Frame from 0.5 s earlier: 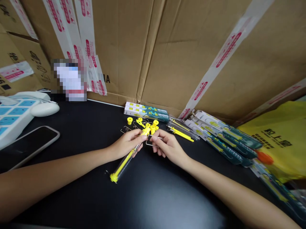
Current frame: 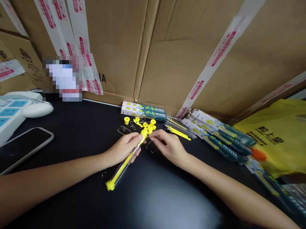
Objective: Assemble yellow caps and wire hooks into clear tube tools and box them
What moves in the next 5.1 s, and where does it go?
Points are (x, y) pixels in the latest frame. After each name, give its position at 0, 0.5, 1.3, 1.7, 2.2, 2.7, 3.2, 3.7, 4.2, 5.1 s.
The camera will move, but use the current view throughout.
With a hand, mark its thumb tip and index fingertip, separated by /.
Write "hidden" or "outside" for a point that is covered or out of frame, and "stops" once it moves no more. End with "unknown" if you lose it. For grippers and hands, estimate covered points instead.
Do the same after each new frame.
rectangular wire loop handle: (152, 147) (152, 152) (150, 138) (151, 141) (152, 143) (154, 140) (153, 131) stops
left hand: (144, 135)/(144, 143) (143, 132)/(140, 139) (143, 132)/(141, 141) (144, 135)/(142, 143) (144, 136)/(144, 144) (147, 138)/(142, 145) (145, 134)/(143, 144) (146, 136)/(146, 147) (146, 134)/(143, 145) (143, 136)/(136, 155)
right hand: (151, 139)/(149, 139) (152, 147)/(148, 148) (155, 137)/(156, 141) (153, 138)/(150, 138) (154, 140)/(145, 138) (149, 142)/(150, 132) (146, 139)/(150, 144) (147, 140)/(152, 144) (146, 140)/(149, 145) (147, 142)/(152, 146)

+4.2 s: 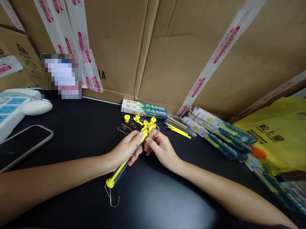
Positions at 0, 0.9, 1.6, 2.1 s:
rectangular wire loop handle: (154, 130) (154, 130) (162, 136) hidden
left hand: (146, 132)/(143, 142) (143, 133)/(136, 153) (147, 142)/(144, 142) (151, 144)/(147, 145)
right hand: (146, 137)/(149, 142) (147, 139)/(152, 144) (151, 139)/(151, 133) (156, 145)/(149, 137)

